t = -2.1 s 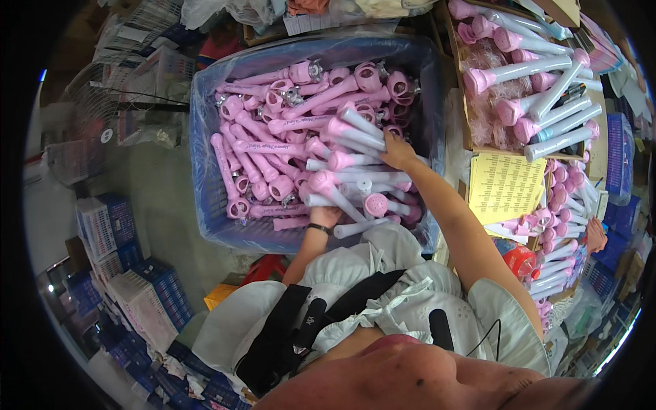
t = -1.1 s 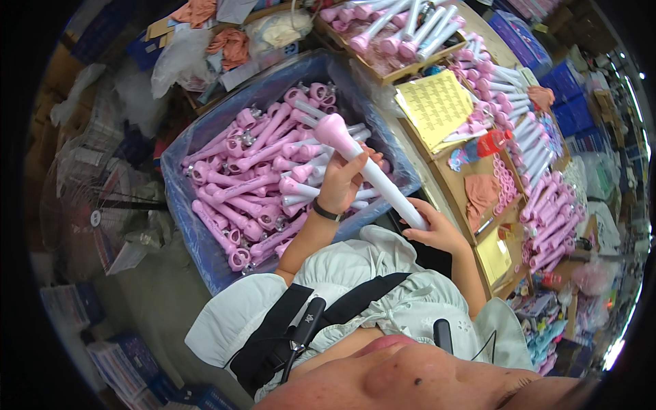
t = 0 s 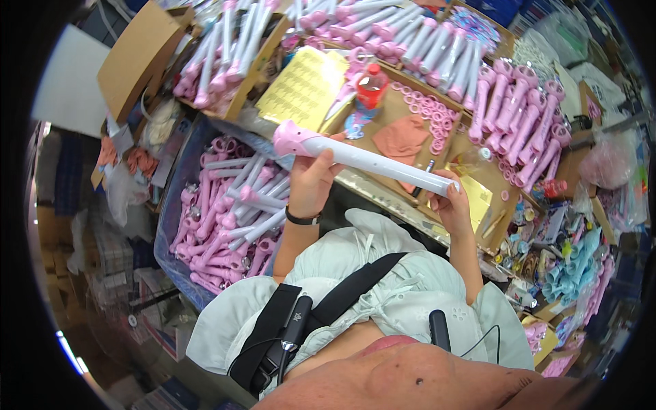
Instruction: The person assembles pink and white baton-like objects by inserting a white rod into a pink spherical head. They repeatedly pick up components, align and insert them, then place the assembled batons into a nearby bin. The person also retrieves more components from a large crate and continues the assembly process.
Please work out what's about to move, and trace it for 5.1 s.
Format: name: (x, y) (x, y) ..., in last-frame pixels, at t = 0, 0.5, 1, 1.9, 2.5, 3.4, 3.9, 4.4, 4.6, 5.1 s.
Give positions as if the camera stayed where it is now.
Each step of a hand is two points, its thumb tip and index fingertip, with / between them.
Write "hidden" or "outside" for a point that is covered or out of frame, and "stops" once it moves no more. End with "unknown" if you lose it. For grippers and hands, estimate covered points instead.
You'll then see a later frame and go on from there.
white baton with pink head: (364, 160) (418, 141) (411, 139) (385, 137) (420, 42) hidden hidden hidden hidden hidden
white baton with pink head: hidden hidden hidden hidden hidden (262, 140) (368, 120) (401, 138) (402, 136) (376, 122)
left hand: (326, 153)/(329, 134) (368, 119)/(371, 103) (408, 135)/(402, 80) (357, 86)/(367, 70) (329, 190)/(339, 178) (281, 142)/(243, 128) (360, 140)/(264, 85) (325, 117)/(330, 112) (326, 115)/(333, 117) (326, 98)/(293, 77)
right hand: (451, 183)/(437, 173) (464, 183)/(470, 162) (435, 174)/(444, 164) (405, 191)/(417, 189) (413, 51)/(414, 69) (382, 144)/(381, 139) (370, 149)/(379, 126) (507, 163)/(491, 144) (500, 160)/(498, 143) (458, 163)/(453, 157)

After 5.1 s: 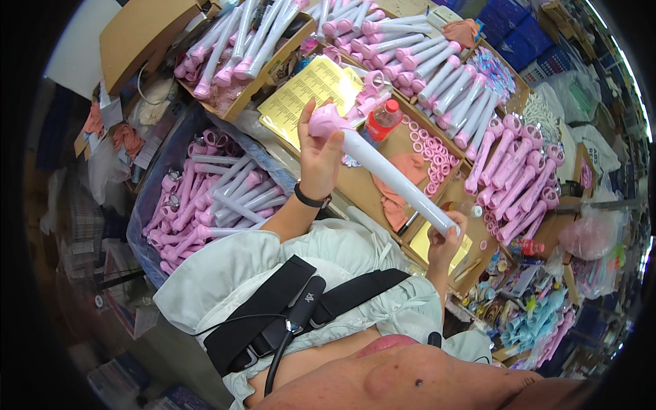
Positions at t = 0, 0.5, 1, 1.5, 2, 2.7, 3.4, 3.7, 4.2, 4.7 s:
white baton with pink head: (387, 172) (383, 165) (389, 175) (389, 178) (382, 166) (373, 167) (449, 84) hidden hidden hidden
white baton with pink head: hidden hidden hidden hidden hidden hidden (254, 230) (254, 230) (256, 234) (233, 161)
left hand: (344, 138)/(312, 102) (358, 143)/(364, 100) (383, 181)/(396, 125) (387, 181)/(399, 131) (368, 125)/(369, 100) (347, 128)/(359, 112) (299, 231)/(295, 215) (282, 241)/(275, 233) (273, 228)/(263, 221) (237, 187)/(239, 173)
right hand: (455, 225)/(449, 215) (438, 217)/(417, 225) (414, 182)/(416, 167) (424, 175)/(425, 168) (397, 241)/(410, 219) (392, 233)/(404, 215) (439, 92)/(435, 104) (433, 95)/(446, 100) (412, 194)/(412, 189) (380, 204)/(382, 200)

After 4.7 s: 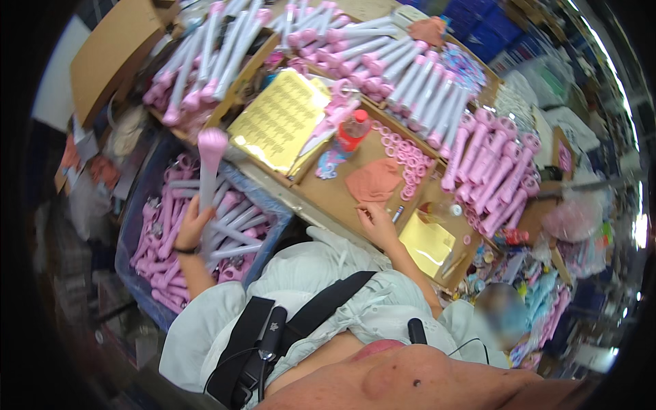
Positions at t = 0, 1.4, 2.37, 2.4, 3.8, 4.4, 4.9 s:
white baton with pink head: (208, 187) (331, 181) (333, 183) (334, 182) (453, 111) hidden hidden
white baton with pink head: hidden (215, 257) (215, 257) (215, 257) (215, 257) (215, 257) (224, 176)
left hand: (215, 212)/(216, 198) (312, 176)/(316, 154) (294, 192)/(298, 157) (293, 191)/(296, 156) (276, 263)/(270, 254) (235, 220)/(227, 225) (288, 179)/(289, 174)
right hand: (358, 213)/(359, 209) (397, 213)/(406, 202) (407, 206)/(420, 187) (406, 207)/(420, 187) (432, 119)/(444, 122) (413, 173)/(414, 169) (312, 227)/(308, 195)

